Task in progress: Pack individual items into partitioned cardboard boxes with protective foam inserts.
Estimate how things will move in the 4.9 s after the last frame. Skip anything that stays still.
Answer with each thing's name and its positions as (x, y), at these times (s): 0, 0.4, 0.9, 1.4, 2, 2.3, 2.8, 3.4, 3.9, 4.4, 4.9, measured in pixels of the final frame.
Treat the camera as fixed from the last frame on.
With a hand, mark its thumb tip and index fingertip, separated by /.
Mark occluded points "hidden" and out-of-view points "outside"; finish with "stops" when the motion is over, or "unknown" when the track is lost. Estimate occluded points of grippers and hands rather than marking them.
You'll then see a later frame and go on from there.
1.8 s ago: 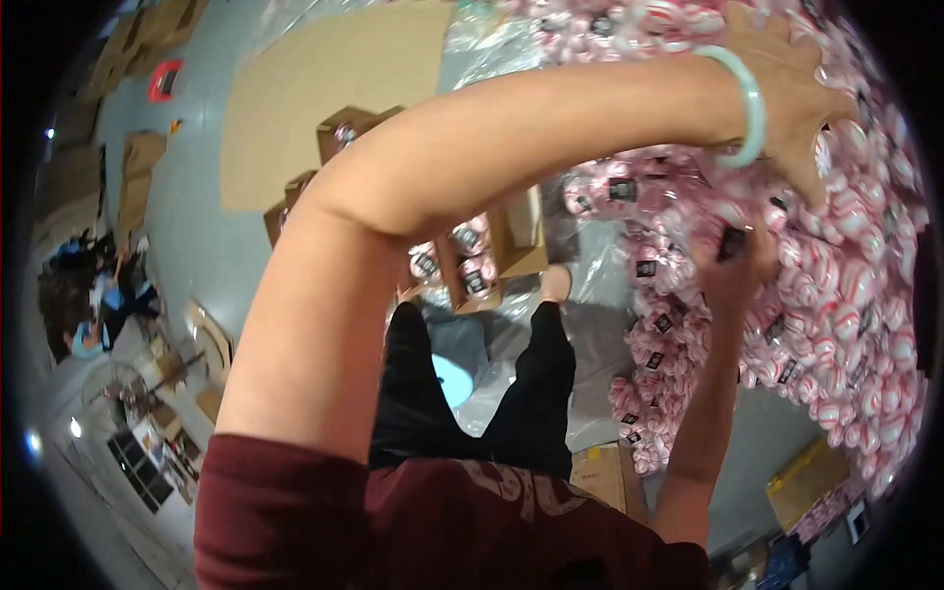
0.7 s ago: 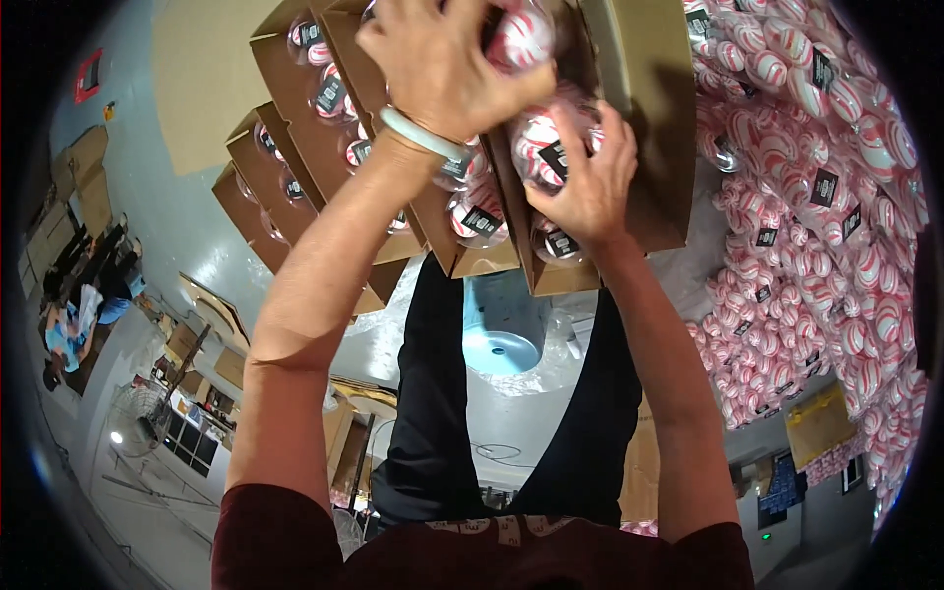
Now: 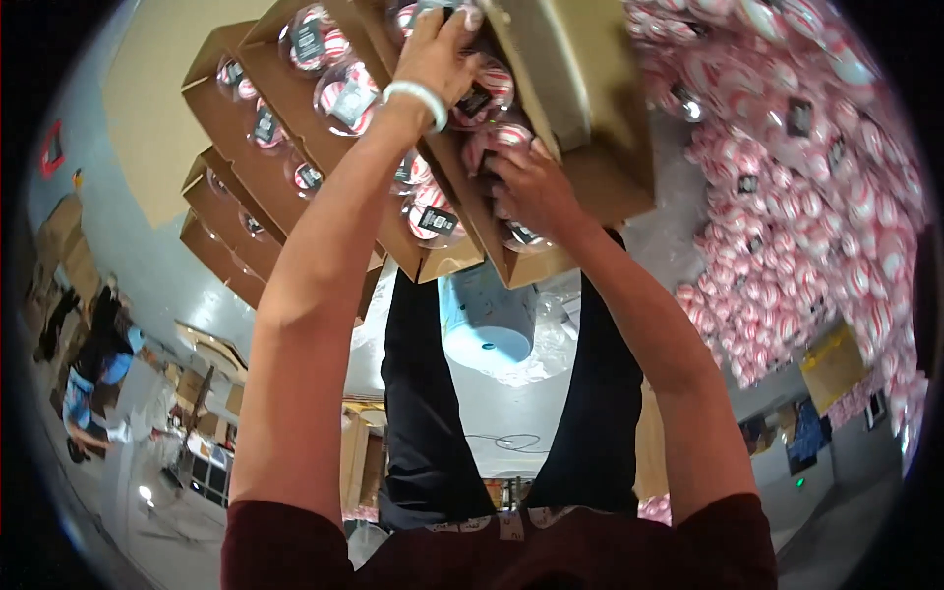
clear tube of red-and-white balls: (440, 21) (479, 25) stops
clear tube of red-and-white balls: hidden hidden hidden hidden (746, 339) (714, 336) (631, 227) (618, 125) stops
clear tube of red-and-white balls: hidden hidden hidden (743, 351) (746, 375) (724, 371) (683, 264) (626, 172) (629, 192) stops
left hand: (473, 60)/(456, 14) (423, 224)/(430, 198) (409, 253)/(415, 226) (671, 335)/(717, 328) (682, 329)/(719, 335) (634, 361)/(694, 344) (495, 183)/(382, 80) (556, 104)/(587, 43) (443, 50)/(426, 0) (596, 306)/(632, 276) (652, 294)/(636, 263)
right hand: (501, 186)/(495, 156) (628, 369)/(640, 364) (653, 342)/(675, 356) (706, 324)/(742, 340) (695, 341)/(732, 364) (676, 368)/(718, 380) (664, 305)/(739, 283) (554, 160)/(576, 144) (682, 305)/(698, 318) (682, 344)/(704, 348) (656, 319)/(685, 339)

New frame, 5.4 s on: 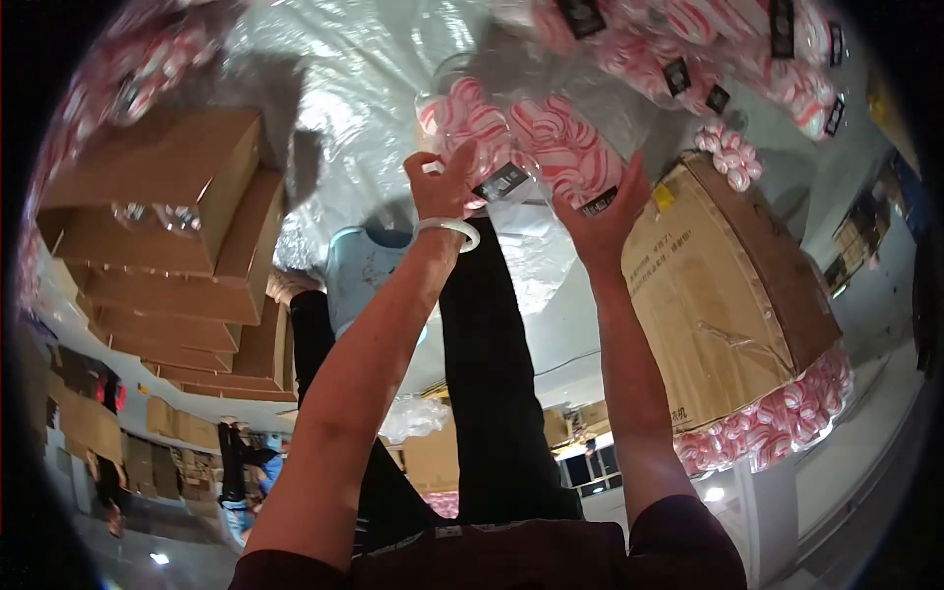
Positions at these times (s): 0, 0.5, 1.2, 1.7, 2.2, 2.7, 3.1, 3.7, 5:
clear tube of red-and-white balls: (472, 136) (300, 169) (125, 166) (82, 239) stops
clear tube of red-and-white balls: (568, 150) (579, 77) (253, 111) (52, 188) (93, 187) (88, 237) (107, 153) hidden (95, 242)
left hand: (465, 140)/(441, 155) (439, 164)/(389, 129) (150, 96)/(176, 66) (357, 203)/(336, 191) (329, 193)/(297, 178) (236, 236)/(215, 221) (173, 253)/(158, 238) (154, 67)/(140, 69) (290, 110)/(266, 101)
right hand: (562, 194)/(641, 156) (614, 176)/(728, 117) (410, 158)/outside unknown

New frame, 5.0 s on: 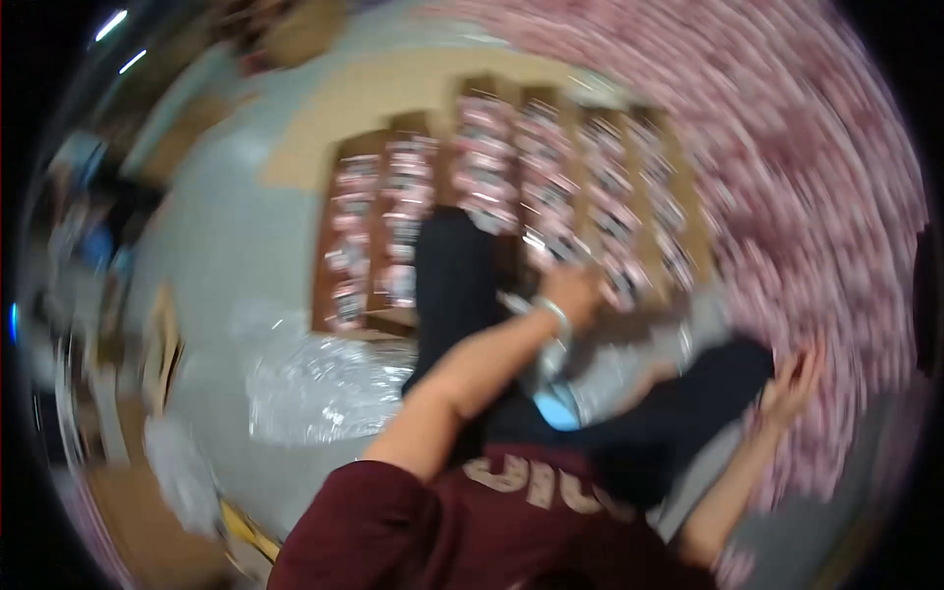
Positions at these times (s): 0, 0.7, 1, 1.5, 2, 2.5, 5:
stack of white foam sheets: (630, 509) (630, 509) (620, 524) (652, 538) (712, 187) (592, 209) (664, 248)
left hand: (585, 309)/(592, 287) (489, 236)/(512, 196) (479, 239)/(500, 191) (506, 260)/(531, 216) (596, 242)/(609, 157) (552, 169)/(589, 166) (533, 170)/(527, 162)
right hand: (798, 353)/(811, 335) (531, 497)/(548, 494) (555, 501)/(573, 495) (655, 547)/(651, 549) (828, 153)/(825, 157) (636, 197)/(626, 197) (797, 242)/(796, 243)

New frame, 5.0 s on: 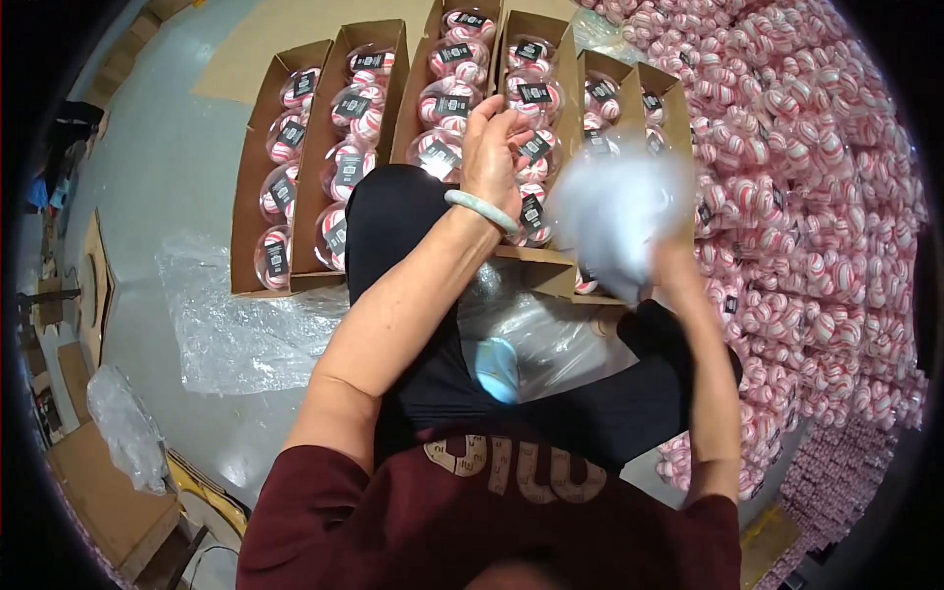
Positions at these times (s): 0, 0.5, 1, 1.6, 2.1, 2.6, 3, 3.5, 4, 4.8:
stack of white foam sheets: (619, 214) (615, 222) (624, 215) (583, 182) (549, 136) (575, 142) (567, 145) (578, 133) (556, 185) (582, 151)
left hand: (511, 110)/(504, 99) (527, 144)/(552, 158) (532, 153)/(545, 161) (534, 129)/(579, 119) (554, 156)/(580, 143) (585, 145)/(615, 153) (570, 146)/(604, 155) (596, 152)/(605, 152) (576, 142)/(595, 155) (589, 194)/(583, 192)
right hand: (756, 253)/(754, 254) (695, 188)/(666, 172) (698, 177)/(671, 158) (641, 187)/(612, 173) (584, 194)/(606, 158) (590, 189)/(592, 174) (583, 179)/(592, 173) (593, 166)/(593, 150) (588, 165)/(587, 166) (617, 176)/(631, 171)

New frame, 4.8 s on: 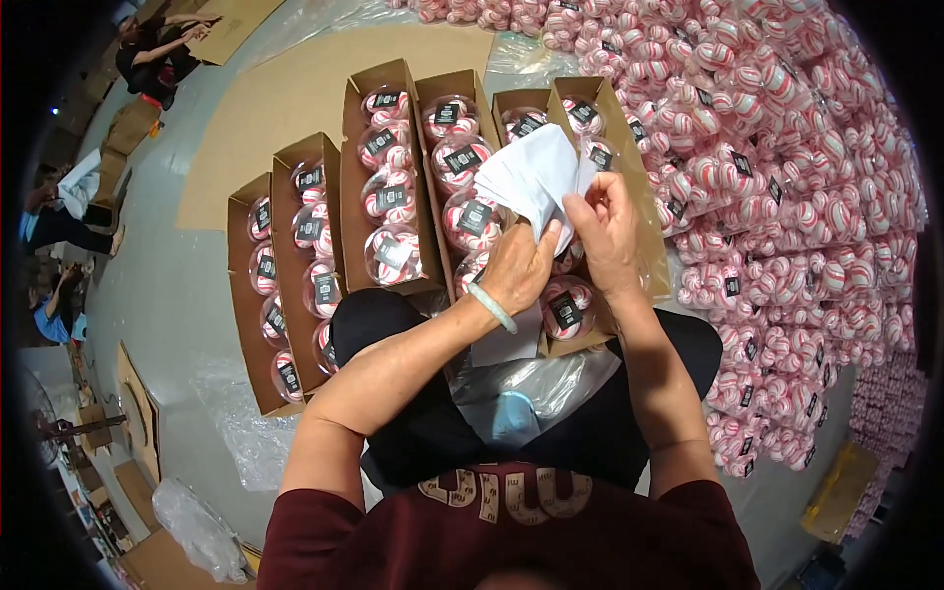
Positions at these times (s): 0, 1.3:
stack of white foam sheets: (531, 184) (501, 290)
left hand: (551, 223)/(550, 219) (475, 284)/(467, 226)
right hand: (567, 200)/(582, 187) (595, 119)/(601, 129)

